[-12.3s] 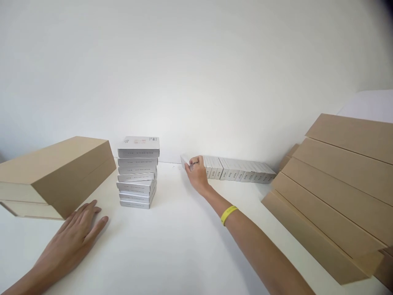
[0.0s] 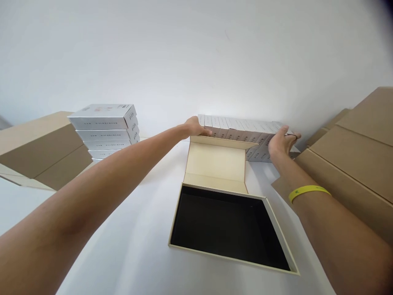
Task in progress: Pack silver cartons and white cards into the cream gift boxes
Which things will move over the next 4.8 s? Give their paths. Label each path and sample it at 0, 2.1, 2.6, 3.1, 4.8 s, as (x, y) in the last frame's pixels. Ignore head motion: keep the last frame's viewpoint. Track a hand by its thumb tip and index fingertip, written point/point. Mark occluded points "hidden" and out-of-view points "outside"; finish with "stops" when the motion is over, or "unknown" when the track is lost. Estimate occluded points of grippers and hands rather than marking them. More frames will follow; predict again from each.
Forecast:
silver carton with printed face: (104, 116) (104, 116) (104, 116) (104, 116) (158, 64)
silver carton with printed face: (107, 137) (107, 137) (107, 137) (107, 137) (167, 95)
right hand: (283, 125)/(288, 127) (277, 129)/(280, 133) (283, 126)/(290, 129) (279, 129)/(290, 132) (250, 206)/(303, 160)

